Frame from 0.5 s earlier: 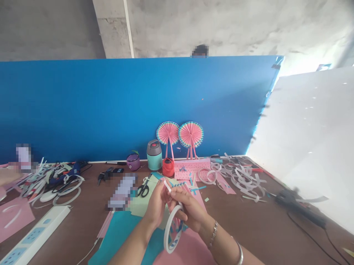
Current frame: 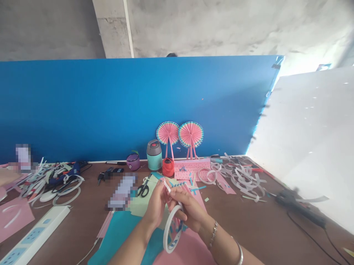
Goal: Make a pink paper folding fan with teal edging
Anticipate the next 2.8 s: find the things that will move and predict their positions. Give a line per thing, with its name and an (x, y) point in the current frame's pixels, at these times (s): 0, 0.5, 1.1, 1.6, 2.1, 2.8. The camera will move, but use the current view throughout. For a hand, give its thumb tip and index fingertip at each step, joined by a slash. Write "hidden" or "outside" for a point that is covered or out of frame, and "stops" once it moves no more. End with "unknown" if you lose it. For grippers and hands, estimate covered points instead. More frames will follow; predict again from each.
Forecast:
white double-sided tape roll: (174, 229) (174, 229) (173, 228) (173, 227) (174, 224) (183, 214)
narrow folded pink paper strip: (167, 188) (167, 188) (167, 189) (167, 190) (167, 190) (166, 203)
right hand: (171, 191)/(171, 197) (171, 192)/(170, 197) (170, 193)/(170, 198) (170, 192)/(170, 200) (171, 190)/(172, 197) (183, 182)/(185, 190)

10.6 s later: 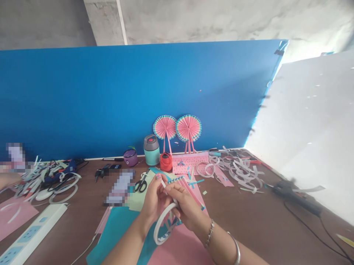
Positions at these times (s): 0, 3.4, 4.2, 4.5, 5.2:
white double-sided tape roll: (166, 224) (166, 220) (173, 222) (178, 208) (179, 210)
narrow folded pink paper strip: (164, 185) (162, 186) (160, 186) (156, 183) (155, 184)
left hand: (163, 176)/(165, 178) (162, 173)/(164, 181) (152, 170)/(158, 176) (145, 167)/(149, 171) (142, 166)/(147, 170)
right hand: (166, 187)/(166, 194) (165, 184)/(167, 199) (167, 191)/(166, 201) (169, 192)/(170, 199) (168, 195)/(168, 202)

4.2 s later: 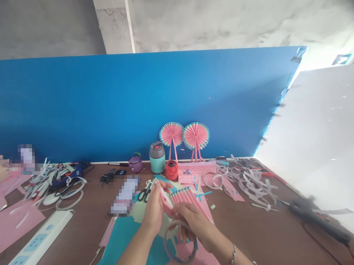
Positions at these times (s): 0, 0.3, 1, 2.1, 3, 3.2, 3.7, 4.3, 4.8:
white double-sided tape roll: (180, 241) (185, 225) (186, 226) (185, 223) (185, 221) (185, 221) (185, 221) (185, 220) (181, 219)
narrow folded pink paper strip: (167, 199) (163, 196) (162, 197) (161, 196) (161, 196) (161, 195) (161, 195) (161, 195) (157, 192)
left hand: (159, 182)/(165, 189) (152, 178)/(156, 182) (149, 178)/(154, 182) (148, 177)/(152, 183) (149, 177)/(151, 183) (149, 177)/(150, 182) (148, 178)/(149, 182) (148, 178)/(147, 181) (144, 178)/(148, 173)
right hand: (174, 206)/(173, 216) (177, 206)/(177, 214) (175, 208)/(174, 216) (174, 208)/(180, 221) (174, 206)/(177, 217) (175, 206)/(177, 218) (173, 205)/(176, 215) (173, 204)/(175, 211) (172, 206)/(170, 206)

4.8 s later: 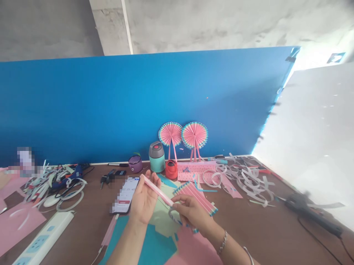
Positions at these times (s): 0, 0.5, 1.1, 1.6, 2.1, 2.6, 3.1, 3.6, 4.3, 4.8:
white double-sided tape roll: (181, 216) (183, 210) (184, 212) (183, 212) (190, 202) (212, 183) stops
narrow folded pink paper strip: (158, 191) (159, 186) (158, 187) (158, 188) (159, 197) (165, 192) (170, 193) (171, 195) (171, 189) (175, 185)
left hand: (145, 177)/(148, 172) (170, 186)/(165, 173) (161, 180)/(165, 174) (163, 182)/(167, 175) (165, 191)/(165, 181) (167, 185)/(173, 181) (171, 189)/(178, 187) (162, 181)/(171, 183) (158, 181)/(164, 181) (159, 182)/(159, 181)
right hand: (172, 204)/(170, 204) (175, 198)/(175, 200) (174, 199)/(176, 205) (175, 198)/(176, 206) (185, 187)/(182, 194) (205, 180)/(203, 173) (176, 202)/(181, 208) (182, 202)/(185, 206) (185, 192)/(181, 191) (198, 180)/(196, 177)

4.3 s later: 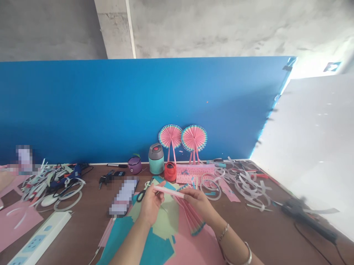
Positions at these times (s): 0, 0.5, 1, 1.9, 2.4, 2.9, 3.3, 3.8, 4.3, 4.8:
left hand: (156, 183)/(162, 182) (158, 184)/(157, 183) (157, 184)/(157, 184) (163, 185)/(163, 185) (171, 190)/(172, 188) (170, 190)/(170, 187) (160, 185)/(160, 181) (159, 184)/(159, 180) (168, 188)/(170, 188) (166, 186)/(166, 190)
right hand: (183, 194)/(179, 193) (196, 183)/(194, 180) (188, 190)/(189, 177) (194, 201)/(186, 192) (183, 196)/(176, 191) (182, 197)/(176, 190) (186, 191)/(180, 189) (178, 199)/(182, 206) (177, 200)/(177, 205) (175, 205)/(177, 213)

